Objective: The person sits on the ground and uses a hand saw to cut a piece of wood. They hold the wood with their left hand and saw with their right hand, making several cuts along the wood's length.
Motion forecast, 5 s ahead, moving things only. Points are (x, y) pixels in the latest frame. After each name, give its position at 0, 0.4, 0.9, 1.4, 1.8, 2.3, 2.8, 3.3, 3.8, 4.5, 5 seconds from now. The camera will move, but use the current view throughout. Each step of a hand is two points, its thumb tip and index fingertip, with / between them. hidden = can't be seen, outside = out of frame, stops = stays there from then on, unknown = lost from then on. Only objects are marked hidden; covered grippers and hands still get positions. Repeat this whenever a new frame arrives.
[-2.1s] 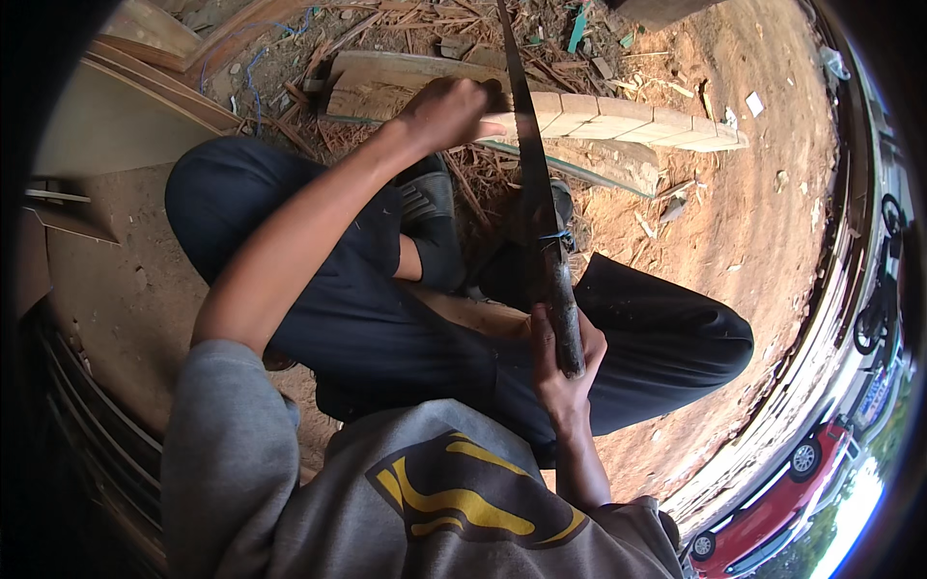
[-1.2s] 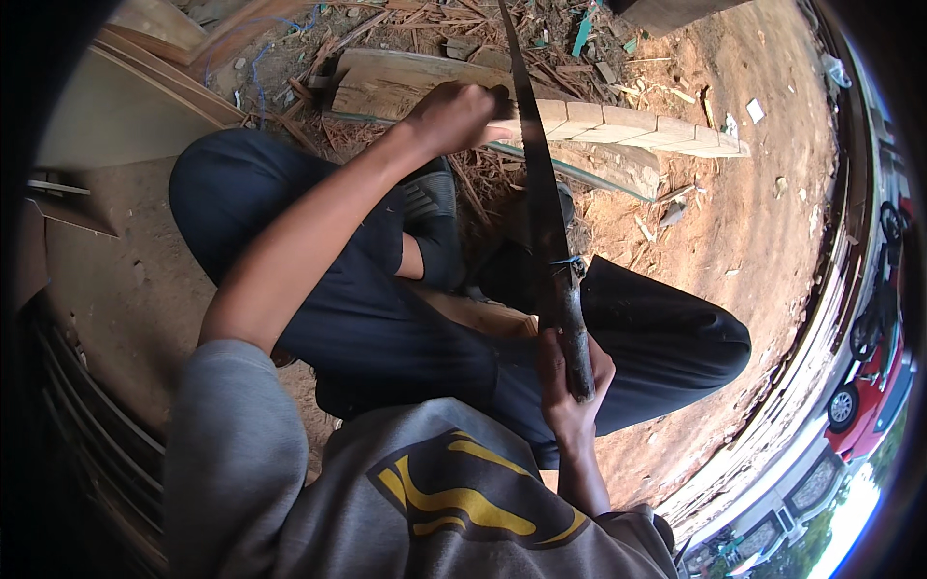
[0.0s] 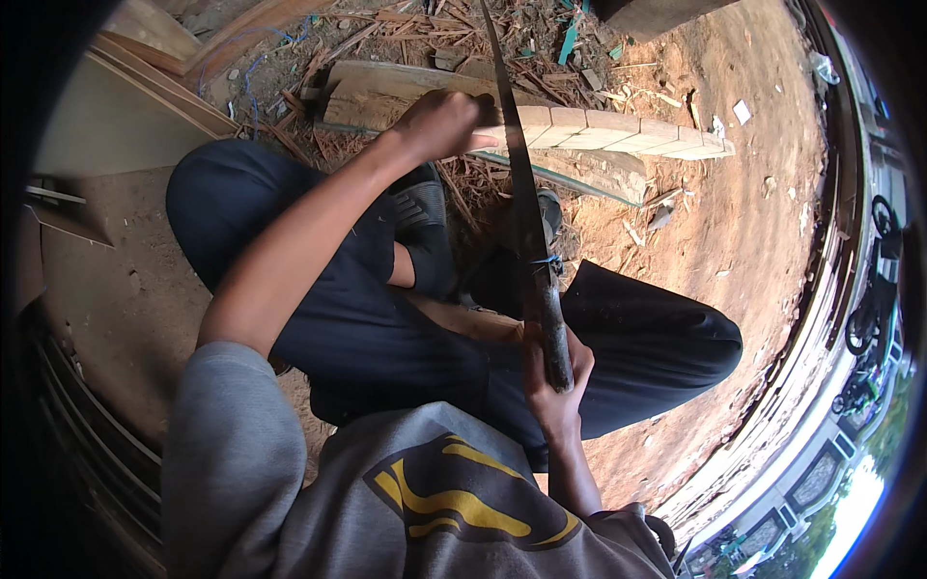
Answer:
hand saw with wooden handle: (532, 240) (532, 238) (539, 277) (536, 259) (533, 243) (532, 209) (538, 279) (536, 237) (529, 182) (534, 215) (534, 179)
right hand: (529, 333)/(529, 339) (530, 331)/(530, 332) (539, 362)/(536, 370) (531, 349)/(530, 350) (530, 327)/(528, 336) (528, 312)/(526, 310) (535, 362)/(533, 362) (534, 336)/(535, 332) (525, 279)/(521, 283) (529, 317)/(530, 315) (532, 280)/(529, 282)

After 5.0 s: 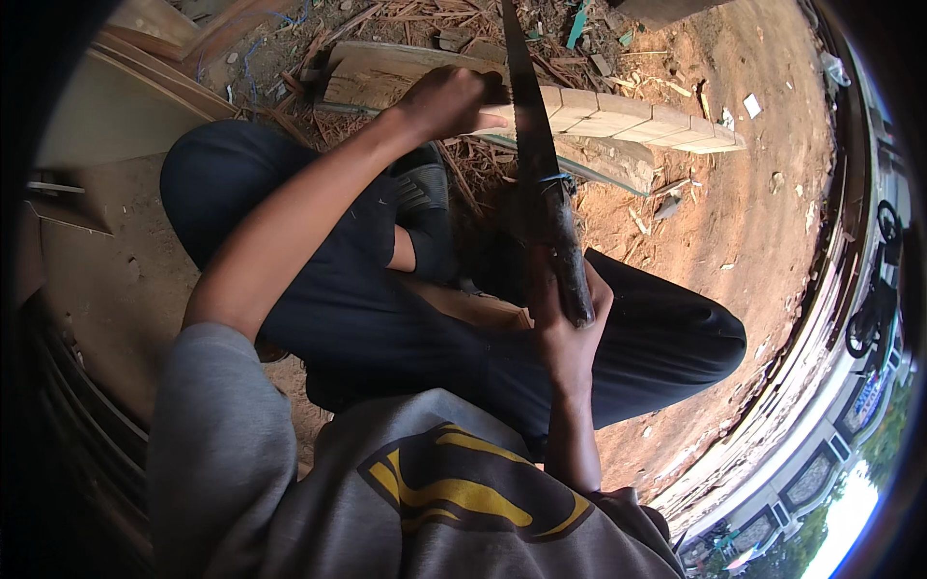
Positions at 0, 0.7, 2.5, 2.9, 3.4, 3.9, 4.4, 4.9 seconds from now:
hand saw with wooden handle: (540, 164) (542, 173) (535, 220) (540, 239) (535, 165) (536, 150) (536, 217) (534, 174)
right hand: (536, 268)/(533, 270) (543, 280)/(539, 280) (526, 323)/(524, 323) (523, 331)/(524, 327) (528, 283)/(524, 285) (527, 272)/(523, 276) (528, 301)/(527, 303) (531, 275)/(527, 276)

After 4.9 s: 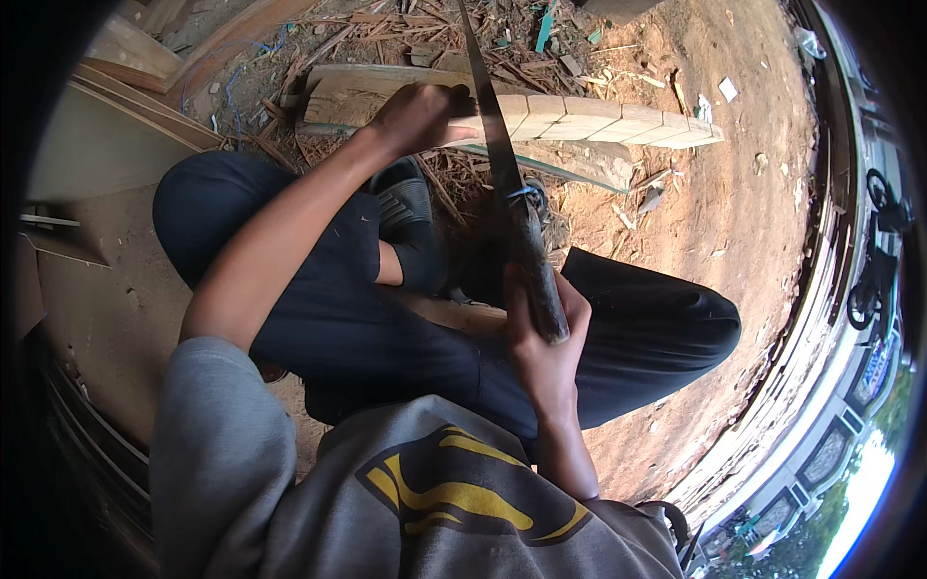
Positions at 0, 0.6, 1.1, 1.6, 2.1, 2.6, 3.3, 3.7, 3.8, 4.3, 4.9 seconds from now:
hand saw with wooden handle: (508, 178) (482, 129) (471, 144) (477, 145) (504, 151) (510, 225) (538, 183) (552, 179) (548, 175) (554, 194) (562, 206)
left hand: (472, 132)/(452, 107) (474, 118)/(475, 98) (470, 126)/(474, 110) (473, 128)/(468, 101) (469, 122)/(464, 99) (476, 116)/(461, 101) (500, 112)/(469, 97) (499, 101)/(486, 77) (499, 102)/(483, 77) (504, 120)/(480, 91) (497, 121)/(469, 94)
right hand: (512, 276)/(509, 278) (455, 224)/(460, 226) (436, 231)/(442, 230) (455, 238)/(460, 245) (499, 245)/(500, 262) (497, 305)/(496, 316) (512, 277)/(509, 294) (531, 262)/(524, 285) (530, 260)/(526, 287) (535, 284)/(533, 304) (554, 306)/(552, 323)

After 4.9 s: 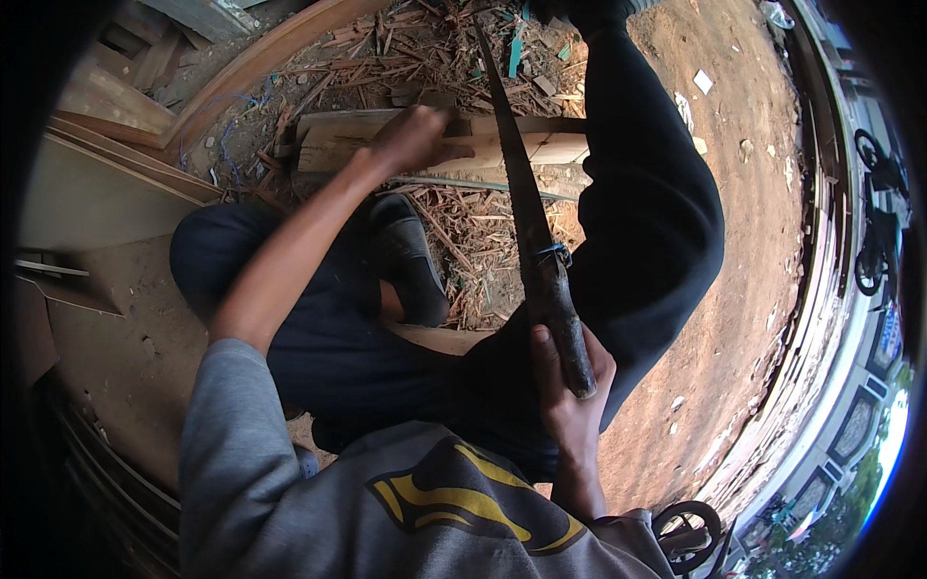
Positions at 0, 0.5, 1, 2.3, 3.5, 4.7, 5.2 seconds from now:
hand saw with wooden handle: (533, 232) (506, 224) (505, 227) (500, 277) (503, 275) (490, 249) (479, 177)
right hand: (536, 327)/(538, 343) (513, 315)/(517, 332) (508, 315)/(512, 332) (498, 352)/(499, 370) (496, 341)/(495, 349) (488, 327)/(488, 336) (482, 279)/(487, 293)

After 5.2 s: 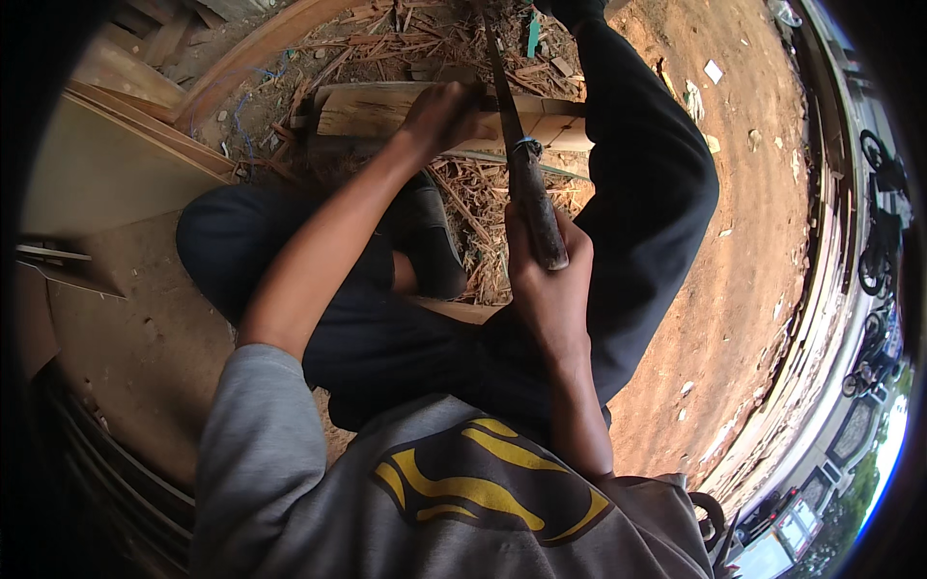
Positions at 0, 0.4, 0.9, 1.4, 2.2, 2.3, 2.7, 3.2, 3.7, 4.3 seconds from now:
hand saw with wooden handle: (514, 135) (510, 131) (528, 202) (531, 208) (529, 187) (509, 126) (519, 129) (533, 201) (538, 227) (522, 166)
left hand: (496, 128)/(474, 108) (504, 125)/(490, 109) (490, 112)/(466, 107) (488, 118)/(473, 104) (490, 122)/(467, 112) (495, 122)/(466, 114) (493, 121)/(470, 108) (482, 114)/(463, 106) stops
right hand: (516, 235)/(519, 251) (499, 225)/(505, 245) (524, 289)/(523, 298) (533, 284)/(531, 296) (528, 266)/(526, 286) (518, 221)/(519, 243) (524, 225)/(522, 247) (538, 285)/(532, 294) (532, 302)/(530, 307) (523, 261)/(520, 274)

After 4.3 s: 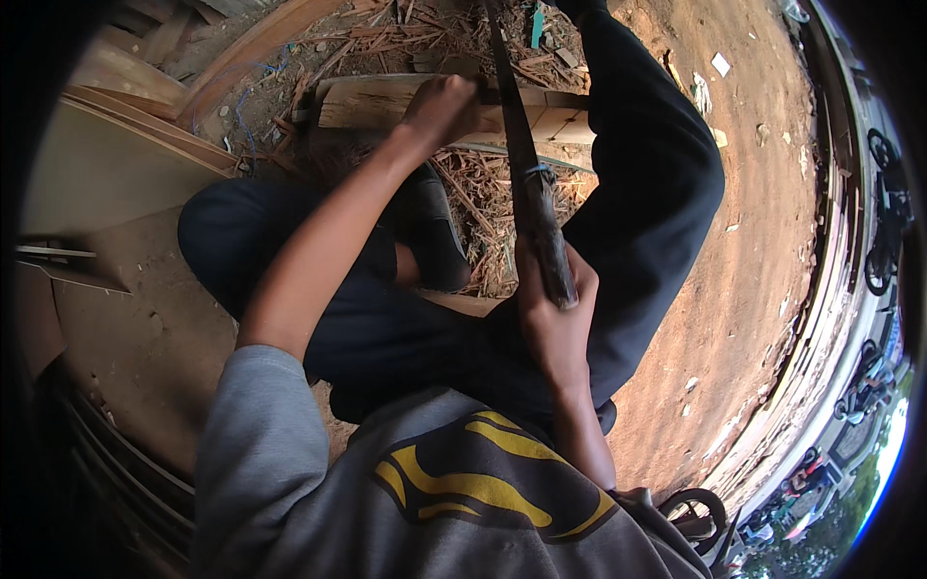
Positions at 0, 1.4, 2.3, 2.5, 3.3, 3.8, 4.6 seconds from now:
hand saw with wooden handle: (524, 158) (526, 144) (531, 178) (537, 190) (526, 163) (520, 155) (519, 164)
right hand: (525, 255)/(522, 268) (527, 248)/(527, 260) (534, 266)/(531, 281) (533, 274)/(532, 290) (522, 255)/(524, 268) (523, 248)/(521, 262) (522, 257)/(519, 269)

